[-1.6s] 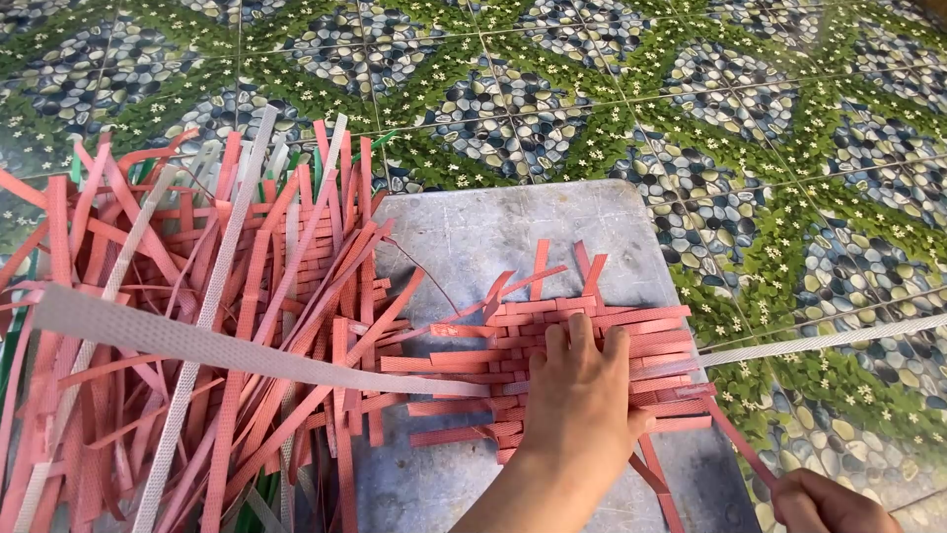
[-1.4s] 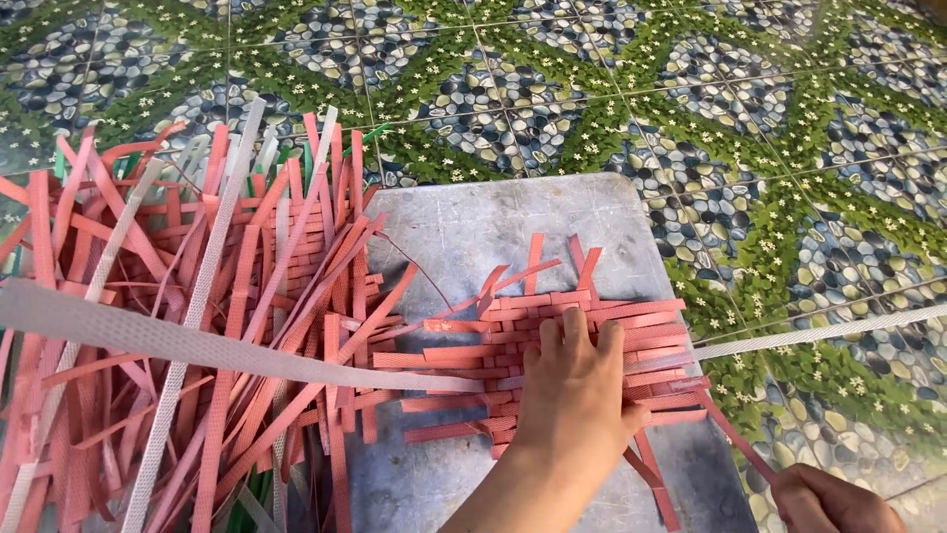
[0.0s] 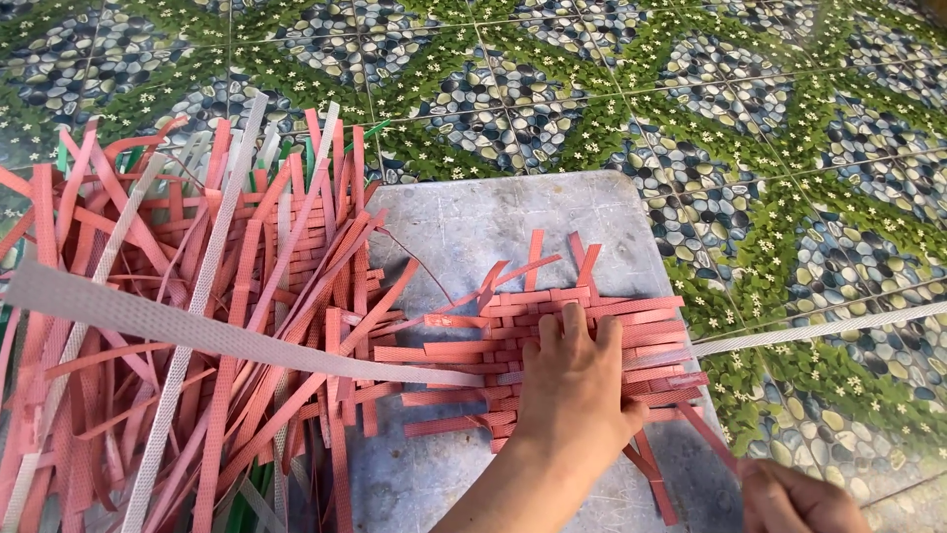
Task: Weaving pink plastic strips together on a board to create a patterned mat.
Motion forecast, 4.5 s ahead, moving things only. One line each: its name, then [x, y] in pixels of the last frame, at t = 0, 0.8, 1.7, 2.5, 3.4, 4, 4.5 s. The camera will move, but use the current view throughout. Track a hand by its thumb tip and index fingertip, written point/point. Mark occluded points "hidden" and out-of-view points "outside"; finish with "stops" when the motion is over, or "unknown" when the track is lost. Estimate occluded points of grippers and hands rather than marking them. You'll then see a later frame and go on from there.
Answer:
pink plastic strip: [713, 438] [702, 427] [699, 423] [707, 403] [695, 413] stops
left hand: [644, 407]/[607, 336] [645, 368]/[601, 339] [645, 380]/[601, 333] [648, 384]/[602, 322] [653, 386]/[603, 324] [653, 350]/[599, 335] [652, 353]/[598, 330]
right hand: [746, 467]/[747, 528] [703, 438]/[696, 422] [707, 435]/[719, 411] [718, 412]/[720, 413] [699, 426]/[696, 409] [700, 422]/[704, 418] [706, 432]/[708, 426]

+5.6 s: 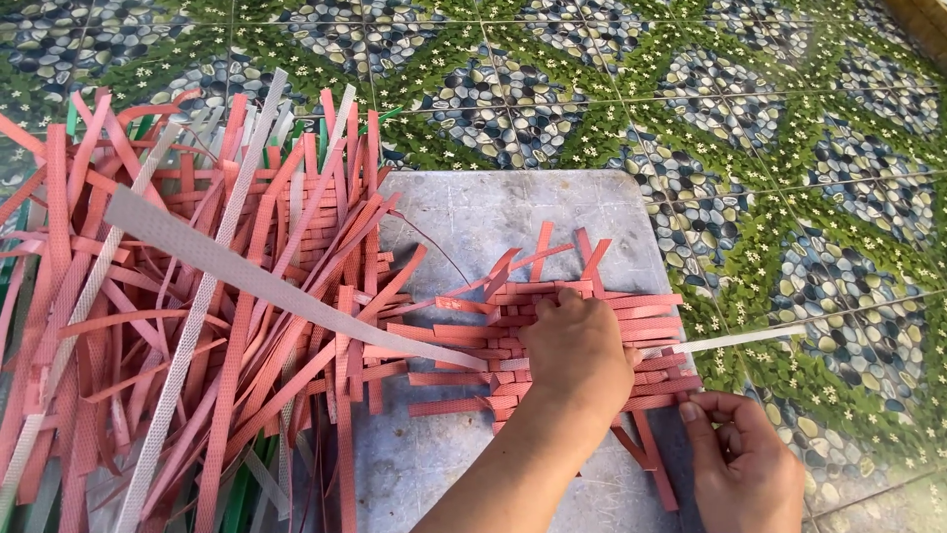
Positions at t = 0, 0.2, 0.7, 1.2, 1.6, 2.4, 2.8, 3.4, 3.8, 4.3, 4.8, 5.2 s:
left hand: [636, 352]/[593, 322] [637, 356]/[593, 320] [633, 361]/[599, 319] [619, 353]/[637, 347] [628, 337]/[676, 342] [610, 350]/[685, 338] [606, 356]/[683, 338] [611, 360]/[684, 336] [612, 356]/[690, 328] [611, 357]/[698, 318] [616, 359]/[691, 307] [620, 359]/[687, 312]
right hand: [692, 409]/[696, 406] [688, 401]/[699, 400] [686, 414]/[693, 404] [684, 420]/[688, 412] [682, 422]/[689, 412] [684, 427]/[691, 415] [681, 436]/[695, 417] [694, 443]/[697, 432] [694, 442]/[699, 430] [690, 437]/[690, 422] [681, 430]/[686, 413] [683, 442]/[686, 414]

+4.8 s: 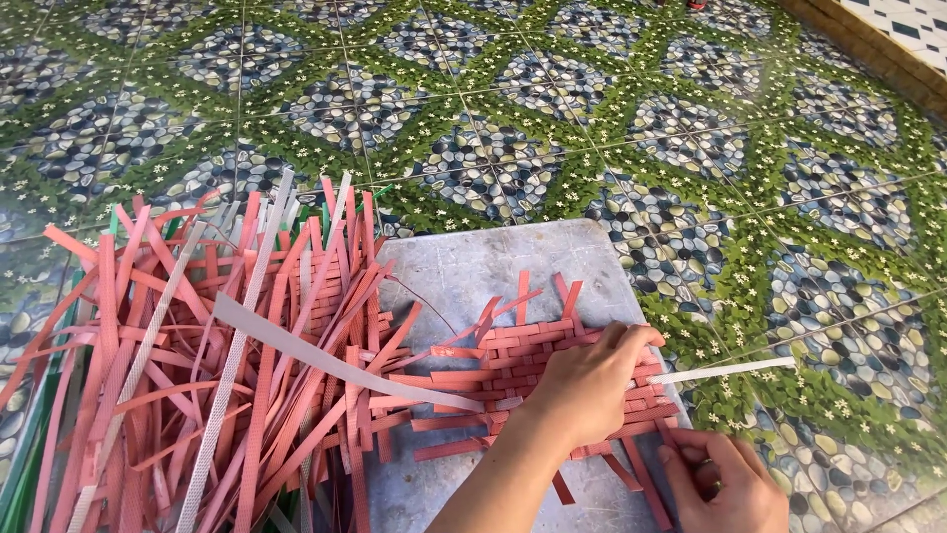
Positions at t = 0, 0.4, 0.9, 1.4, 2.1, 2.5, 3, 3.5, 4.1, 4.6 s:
left hand: [594, 388]/[651, 335] [597, 388]/[649, 340] [596, 387]/[647, 338] [593, 387]/[646, 339] [595, 389]/[652, 346] [597, 390]/[641, 351] [607, 390]/[648, 357] [599, 389]/[645, 357] [594, 386]/[653, 356] [610, 387]/[651, 371]
right hand: [665, 450]/[668, 433] [670, 462]/[670, 435] [672, 467]/[677, 446] [675, 466]/[679, 446] [675, 470]/[680, 450] [675, 473]/[680, 450] [673, 474]/[678, 453] [671, 473]/[678, 454] [668, 459]/[675, 442] [671, 450]/[675, 432]

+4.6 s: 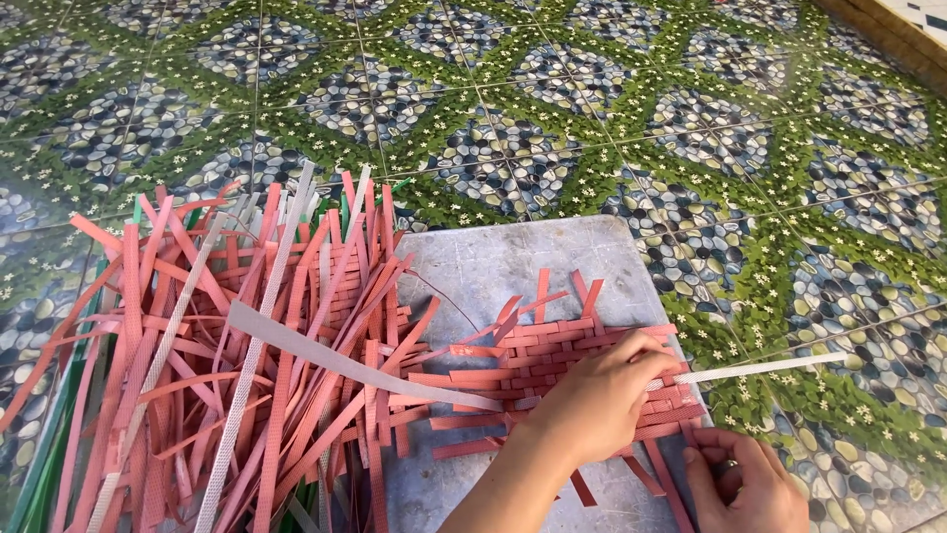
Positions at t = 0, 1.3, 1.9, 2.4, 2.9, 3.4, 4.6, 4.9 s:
left hand: [634, 389]/[677, 374] [629, 359]/[674, 349] [622, 369]/[653, 360] [611, 360]/[659, 342] [610, 354]/[655, 306] [614, 354]/[655, 337] [615, 357]/[646, 304] [613, 358]/[644, 295]
right hand: [693, 455]/[697, 436] [696, 464]/[698, 435] [692, 450]/[717, 434] [710, 469]/[716, 456] [698, 463]/[698, 443] [701, 474]/[704, 451] [702, 481]/[705, 459] [697, 469]/[701, 448]

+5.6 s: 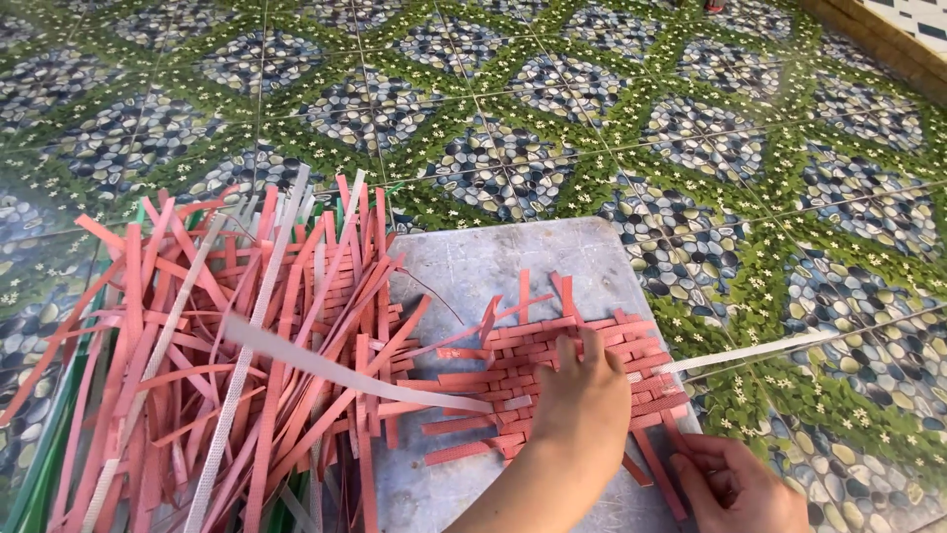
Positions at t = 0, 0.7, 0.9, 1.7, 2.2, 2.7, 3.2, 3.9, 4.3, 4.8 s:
pink plastic strip: [657, 397] [657, 392] [646, 381] [642, 382] [633, 385] [633, 381] stops
left hand: [597, 419]/[599, 363] [573, 412]/[597, 353] [575, 414]/[605, 344] [596, 370]/[599, 334] [583, 404]/[604, 327] [571, 415]/[600, 352] [569, 422]/[599, 350] [579, 394]/[621, 316] [590, 375]/[607, 326] [577, 380]/[594, 333]
right hand: [676, 461]/[679, 442] [693, 463]/[691, 449] [688, 441]/[680, 435] [678, 442]/[675, 441] [661, 459]/[678, 425] [628, 459]/[641, 444] [633, 458]/[632, 446] [664, 458]/[658, 433] [661, 458]/[658, 443] [659, 456]/[648, 444]

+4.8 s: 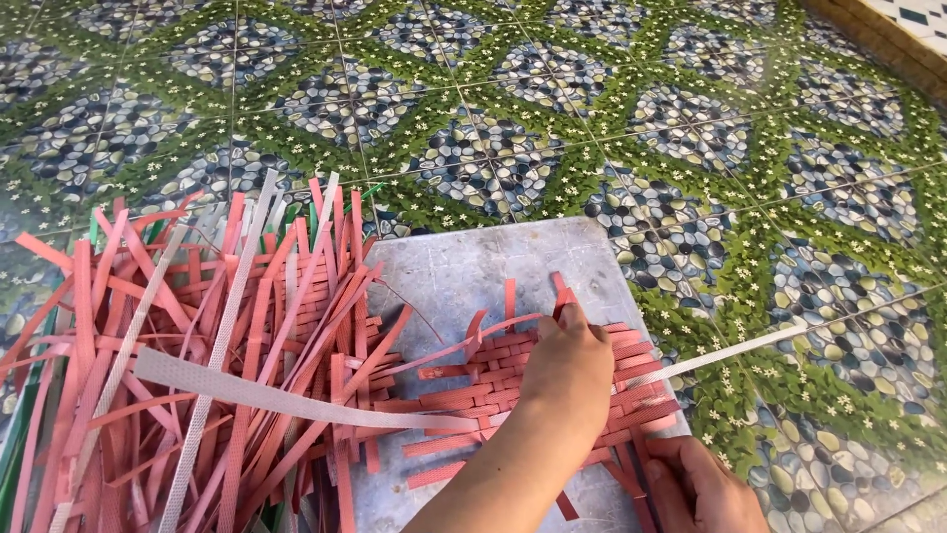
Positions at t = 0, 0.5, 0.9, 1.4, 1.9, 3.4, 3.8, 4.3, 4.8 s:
left hand: [568, 388]/[584, 338] [567, 396]/[618, 366] [574, 391]/[608, 377] [577, 400]/[587, 389] [573, 403]/[583, 400] [566, 388]/[607, 380] [567, 393]/[610, 382] [571, 420]/[620, 366] [568, 416]/[617, 372]
right hand: [654, 467]/[642, 452] [662, 458]/[651, 449] [658, 457]/[649, 452] [650, 465]/[647, 448] [655, 472]/[648, 453] [624, 481]/[626, 457] [627, 479]/[636, 468] [665, 480]/[661, 455] [658, 467]/[655, 470]

